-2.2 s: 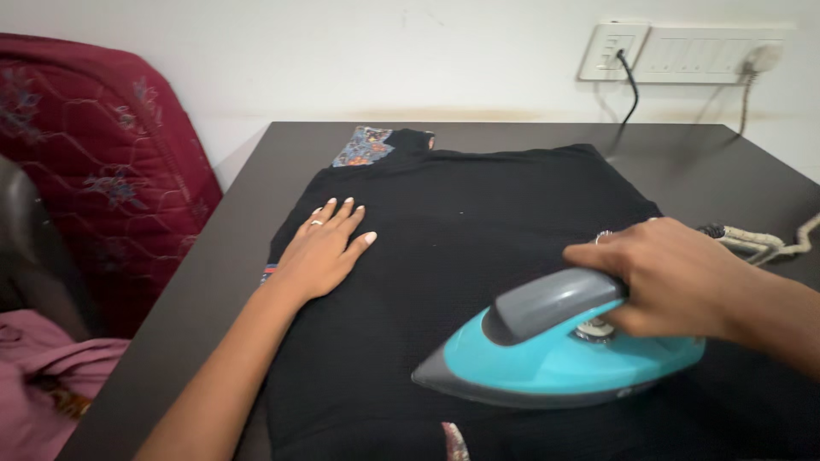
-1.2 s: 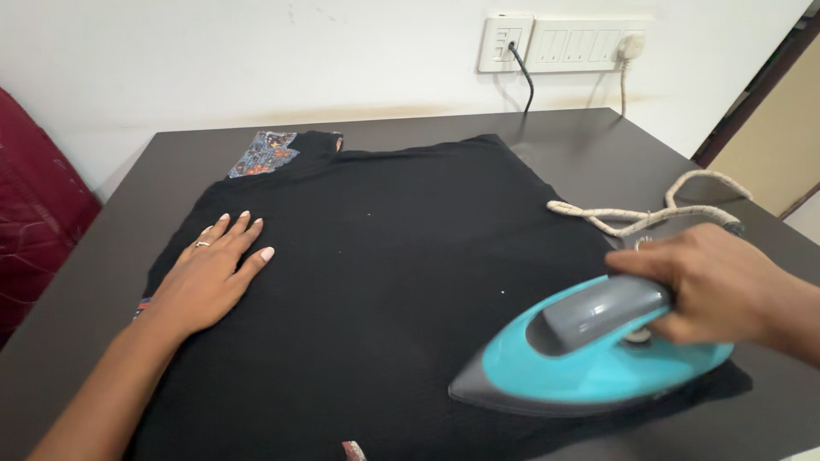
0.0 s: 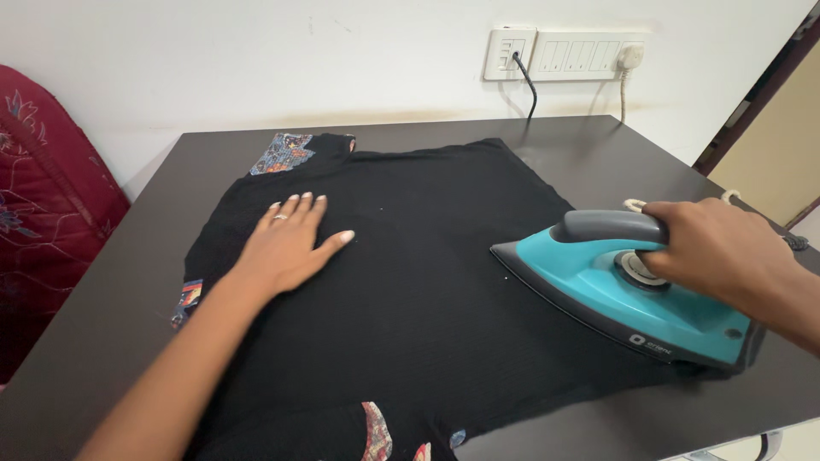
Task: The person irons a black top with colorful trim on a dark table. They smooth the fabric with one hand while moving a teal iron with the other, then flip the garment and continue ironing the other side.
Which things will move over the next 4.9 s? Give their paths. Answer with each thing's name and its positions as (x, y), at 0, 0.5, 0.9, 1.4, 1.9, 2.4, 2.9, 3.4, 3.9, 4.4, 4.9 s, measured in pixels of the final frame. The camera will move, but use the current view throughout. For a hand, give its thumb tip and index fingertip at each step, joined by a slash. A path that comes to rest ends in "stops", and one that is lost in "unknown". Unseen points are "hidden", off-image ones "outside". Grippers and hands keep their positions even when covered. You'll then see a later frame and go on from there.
teal iron: (628, 288) (637, 260) (507, 231) (486, 231) (510, 218) (517, 210) (498, 201) (473, 191) (459, 180) (487, 193) (510, 190)
left hand: (346, 236)/(316, 196) (366, 223)/(346, 198) (313, 202)/(306, 188) (323, 213)/(310, 190) (330, 216)/(313, 194) (332, 223)/(312, 198) (338, 213)/(316, 192) (368, 187)/(352, 161) (373, 190)/(358, 167) stops
right hand: (661, 260)/(654, 225) (660, 221)/(675, 211) (522, 208)/(537, 176) (498, 198)/(511, 176) (487, 177)/(531, 167) (496, 167)/(536, 167) (477, 169)/(512, 149) (453, 163)/(486, 136) (435, 144)/(477, 140) (462, 153)/(499, 146) (492, 148)/(532, 153)

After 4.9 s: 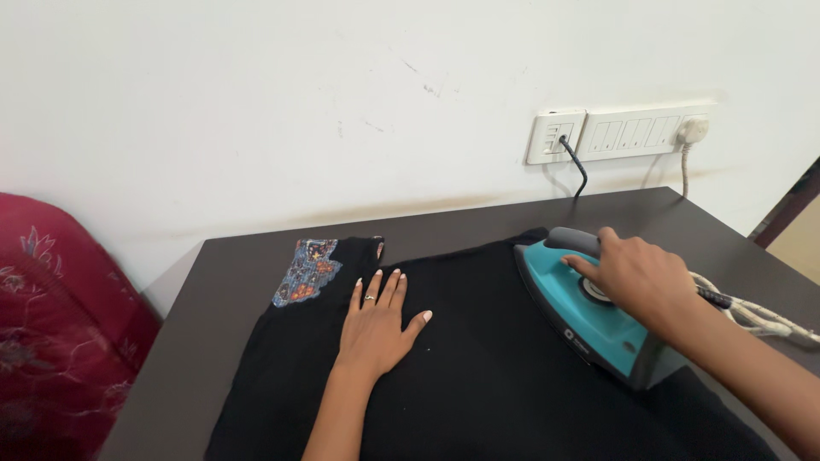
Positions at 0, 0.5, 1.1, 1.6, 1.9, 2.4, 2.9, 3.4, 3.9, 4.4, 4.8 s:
teal iron: (589, 305) (597, 291) (607, 277) (617, 333) (623, 344) (773, 275) (789, 238) (721, 297) stops
black top with colorful trim: (455, 378) (455, 378) (455, 378) (455, 378) (455, 378) (455, 378) (455, 378) (455, 378) (448, 403) (446, 370) outside
left hand: (428, 313)/(399, 277) (427, 312)/(398, 277) (428, 315)/(400, 281) (424, 311)/(398, 275) (422, 310)/(395, 274) (426, 313)/(399, 274) (418, 313)/(395, 275) (357, 368)/(317, 326) outside (232, 423)/(254, 404) outside
right hand: (566, 260)/(613, 263) (573, 246)/(618, 256) (585, 235)/(630, 247) (588, 293)/(640, 285) (596, 299)/(642, 293) (792, 239)/outside (801, 271)/outside (776, 348)/outside outside/(682, 429) (654, 442)/(618, 401) (746, 355)/(690, 325)

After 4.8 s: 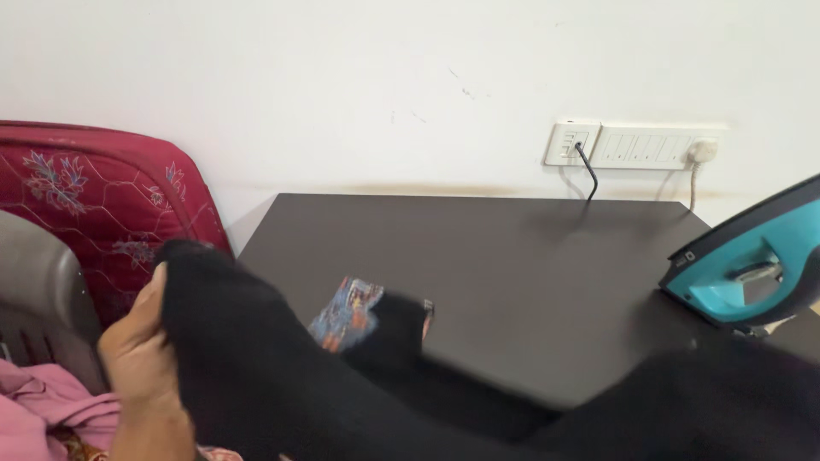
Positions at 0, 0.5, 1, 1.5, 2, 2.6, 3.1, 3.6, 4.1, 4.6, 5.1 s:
black top with colorful trim: (410, 410) (461, 292) (445, 276) (452, 282) (449, 284) (447, 285) (452, 316) (456, 297) (456, 270) (445, 267) (446, 275)
left hand: (164, 283)/(188, 260) (324, 236)/(318, 230) (325, 287)/(287, 262) (344, 361)/(317, 287) (293, 363)/(278, 331) (373, 358)/(329, 293) (369, 390)/(331, 336) (381, 250)/(348, 229) (351, 159)/(335, 153) (396, 247)/(381, 221) (428, 292)/(402, 254)
right hand: (702, 319)/(665, 298) (602, 274)/(599, 276) (578, 317)/(600, 296) (611, 328)/(631, 308) (618, 343)/(634, 322) (487, 338)/(493, 296) (564, 376)/(551, 333) (545, 253)/(552, 240) (549, 191)/(575, 177) (542, 290)/(552, 249) (520, 347)/(534, 288)

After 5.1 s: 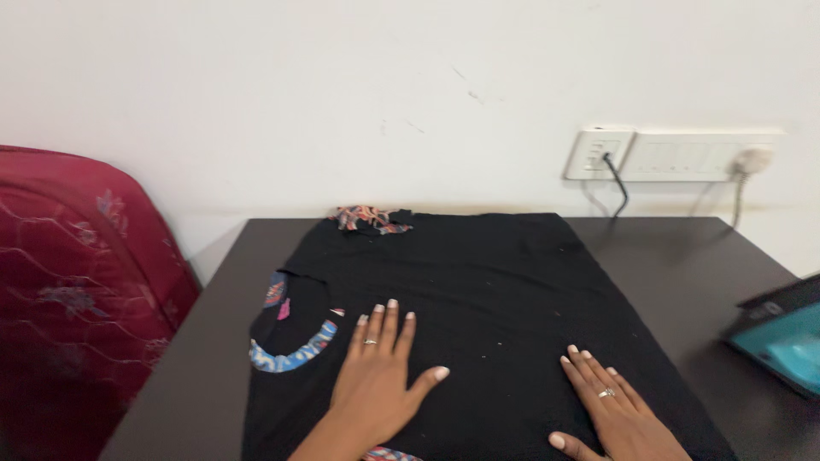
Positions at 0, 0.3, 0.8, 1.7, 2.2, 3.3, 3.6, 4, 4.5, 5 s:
black top with colorful trim: (461, 339) (470, 376) (466, 369) (460, 338) (456, 334) (445, 319) (454, 314) (456, 323) (456, 323) (458, 339)
left hand: (441, 369)/(406, 313) (410, 415)/(381, 348) (436, 405)/(398, 329) (418, 364)/(379, 301) (404, 308)/(365, 263) (406, 314)/(368, 267) (404, 315)/(367, 265) (401, 312)/(368, 266) (401, 311)/(369, 259) (425, 370)/(395, 311)
right hand: (556, 430)/(570, 351) outside/(694, 397) (677, 337)/(675, 330) (622, 282)/(638, 288) (588, 240)/(597, 244) (580, 214)/(585, 217) (532, 225)/(544, 229) (544, 229)/(570, 212) (596, 294)/(623, 264) (690, 401)/(703, 396)

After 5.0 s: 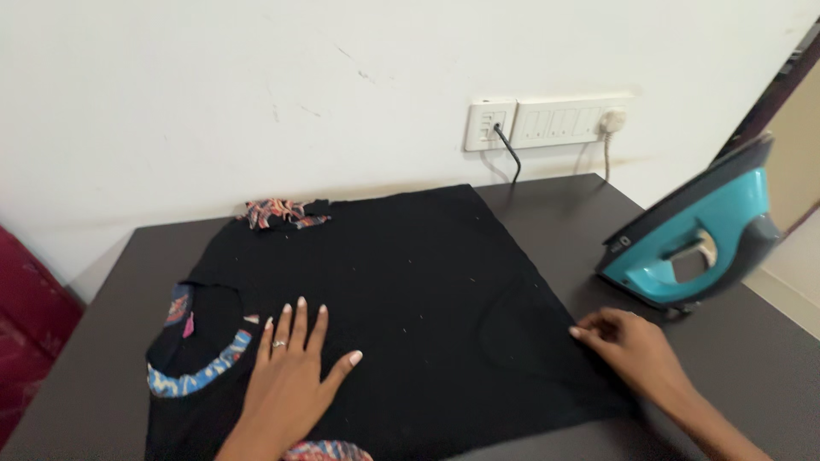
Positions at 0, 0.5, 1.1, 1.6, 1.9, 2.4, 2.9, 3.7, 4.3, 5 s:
black top with colorful trim: (384, 320) (381, 337) (388, 334) (387, 333) (388, 332) (386, 329) (386, 336) (387, 334) stops
left hand: (355, 354)/(320, 305) (364, 375)/(323, 321) (365, 384)/(325, 326) (362, 391)/(324, 327) (365, 400)/(324, 333) (379, 436)/(346, 344) stops
right hand: (575, 333)/(585, 328) (554, 333)/(569, 328) (572, 330)/(586, 336) (588, 377)/(606, 377) (613, 377)/(632, 383) (621, 408)/(634, 409) (584, 432)/(576, 407) (589, 434)/(582, 413) (604, 421)/(611, 411) (673, 349)/(681, 330)

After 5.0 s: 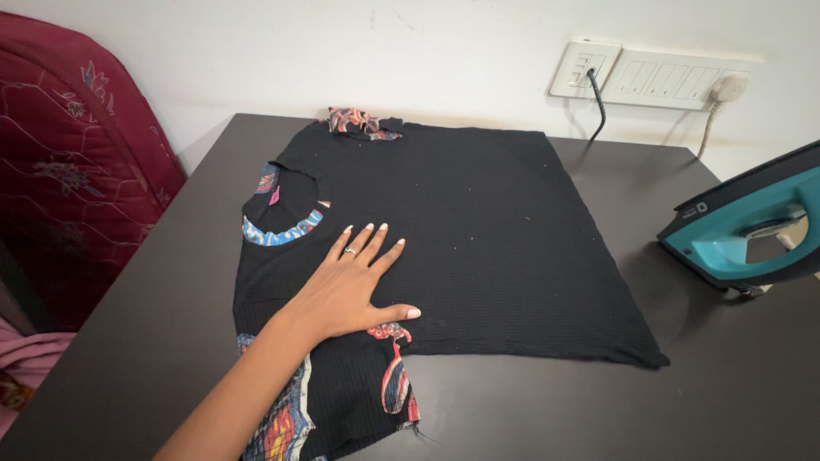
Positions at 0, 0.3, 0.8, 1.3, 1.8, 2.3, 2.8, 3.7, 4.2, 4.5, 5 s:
teal iron: (752, 228) (752, 228) (738, 226) (559, 278) (523, 287) (544, 293) (543, 285) (398, 234) (329, 225) (308, 228) (307, 219)
left hand: (417, 319)/(396, 243) (414, 312)/(392, 238) (411, 322)/(387, 245) (406, 338)/(379, 250) (398, 369)/(373, 268) (393, 370)/(372, 270) (368, 306)/(343, 240) (264, 226)/(241, 205) (251, 223)/(239, 208) (268, 242)/(242, 194) (251, 234)/(254, 206)
right hand: (723, 314)/(739, 299) (717, 273)/(738, 256) (706, 273)/(731, 250) (606, 277)/(607, 232) (564, 282)/(545, 243) (584, 288)/(566, 242) (601, 274)/(597, 240) (483, 246)/(469, 210) (422, 230)/(417, 208) (404, 233)/(397, 207) (393, 217)/(382, 181)

